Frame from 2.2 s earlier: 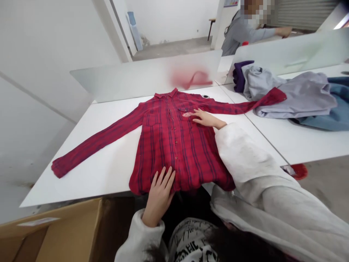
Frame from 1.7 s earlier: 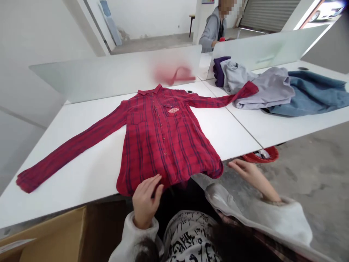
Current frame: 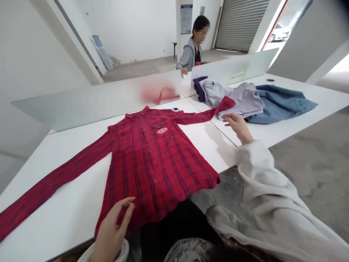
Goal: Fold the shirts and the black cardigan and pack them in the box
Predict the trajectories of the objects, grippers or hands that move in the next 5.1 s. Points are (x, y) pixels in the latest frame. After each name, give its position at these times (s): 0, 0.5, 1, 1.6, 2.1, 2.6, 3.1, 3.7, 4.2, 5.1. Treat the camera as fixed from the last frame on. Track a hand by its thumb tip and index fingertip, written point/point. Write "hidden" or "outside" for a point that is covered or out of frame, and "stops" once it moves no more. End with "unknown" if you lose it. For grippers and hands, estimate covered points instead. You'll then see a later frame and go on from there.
red plaid shirt: (152, 159) (151, 156) (150, 154) (150, 152) (150, 151) (150, 151) (147, 160) (150, 157) (155, 157) (153, 158)
left hand: (131, 207)/(131, 201) (153, 189)/(157, 180) (153, 189)/(157, 181) (153, 189)/(158, 180) (154, 189)/(158, 179) (154, 188)/(158, 180) (119, 200)/(123, 188) (88, 218)/(97, 204) (109, 212)/(112, 200) (145, 117)/(145, 120)

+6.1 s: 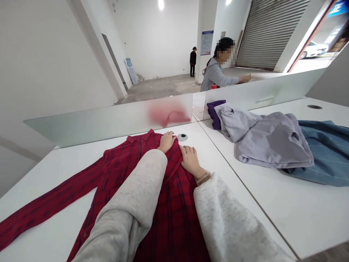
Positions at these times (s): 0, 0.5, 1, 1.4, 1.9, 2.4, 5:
red plaid shirt: (168, 186) (165, 189) (152, 195) (152, 195) (152, 195) (152, 195) (153, 187)
left hand: (176, 136)/(175, 135) (168, 141)/(164, 135) (135, 225)/(145, 195) outside/(114, 238) outside/(115, 236) (117, 246)/(118, 220) outside
right hand: (182, 157)/(179, 146) (180, 158)/(174, 152) (175, 162)/(176, 151) (181, 157)/(183, 148) (136, 185)/(137, 170) (136, 168)/(140, 157) (223, 252)/(220, 234)

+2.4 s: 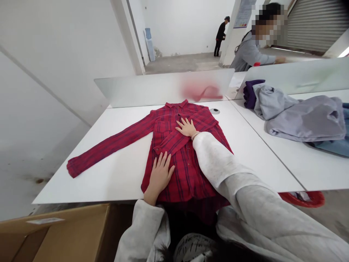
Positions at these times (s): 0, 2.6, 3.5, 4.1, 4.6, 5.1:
red plaid shirt: (184, 146) (183, 147) (192, 145) (188, 144) stops
left hand: (173, 166)/(171, 155) (91, 137)/(89, 136) (196, 114)/(200, 99) (219, 165)/(223, 154) (207, 185)/(212, 171) (141, 182)/(139, 179)
right hand: (176, 128)/(177, 121) (249, 178)/(247, 171) (249, 179)/(247, 171) (250, 179)/(247, 171) (249, 179)/(249, 171) (243, 180)/(249, 181)

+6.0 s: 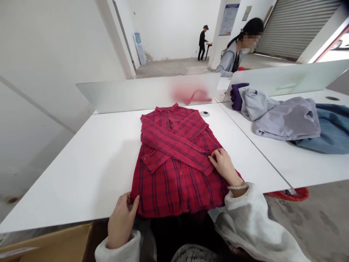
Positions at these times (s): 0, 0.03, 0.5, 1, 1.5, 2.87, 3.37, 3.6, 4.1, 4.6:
red plaid shirt: (177, 154) (177, 154) (176, 153) (178, 154) (179, 157) (181, 161) (185, 179) (188, 192) (185, 156) (178, 150)
left hand: (137, 198)/(134, 195) (137, 198)/(134, 196) (135, 194)/(130, 189) (145, 206)/(146, 193) (136, 222)/(144, 210) (147, 218)/(156, 209) (142, 259)/(153, 254) outside (136, 131)/(138, 133) (148, 115)/(146, 114)
right hand: (209, 156)/(210, 155) (209, 156)/(210, 155) (218, 154)/(217, 152) unknown

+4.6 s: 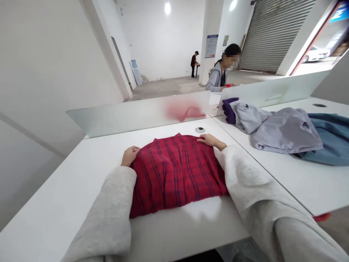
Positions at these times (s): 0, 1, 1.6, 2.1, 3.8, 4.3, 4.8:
red plaid shirt: (176, 172) (176, 169) (176, 170) (176, 172) (180, 178) stops
left hand: (141, 138)/(139, 136) (85, 235)/(88, 226) (131, 207)/(128, 206) (126, 211)/(125, 212) unknown
right hand: (197, 138)/(200, 141) (233, 172)/(229, 170) (228, 185)/(227, 182) (229, 183)/(227, 182) (216, 186)/(211, 170) (199, 201)/(193, 187) (208, 163)/(203, 157)

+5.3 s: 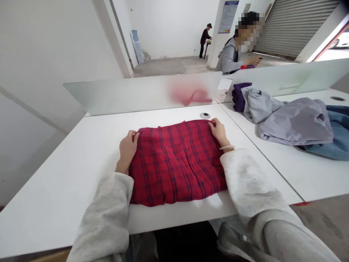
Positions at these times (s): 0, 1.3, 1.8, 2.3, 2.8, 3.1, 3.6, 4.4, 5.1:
left hand: (139, 134)/(138, 135) (153, 202)/(150, 186) (149, 196)/(156, 183) (181, 193)/(184, 181) (181, 195)/(184, 182) (181, 196)/(185, 183) (181, 197)/(185, 184) (170, 195)/(173, 181) (116, 193)/(114, 197)
right hand: (209, 124)/(209, 123) (206, 159)/(198, 147) (222, 185)/(220, 164) (202, 176)/(196, 164) (227, 152)/(228, 149) (225, 148)/(225, 148) (233, 145)/(234, 142) (227, 163)/(221, 151) (219, 176)/(216, 163)

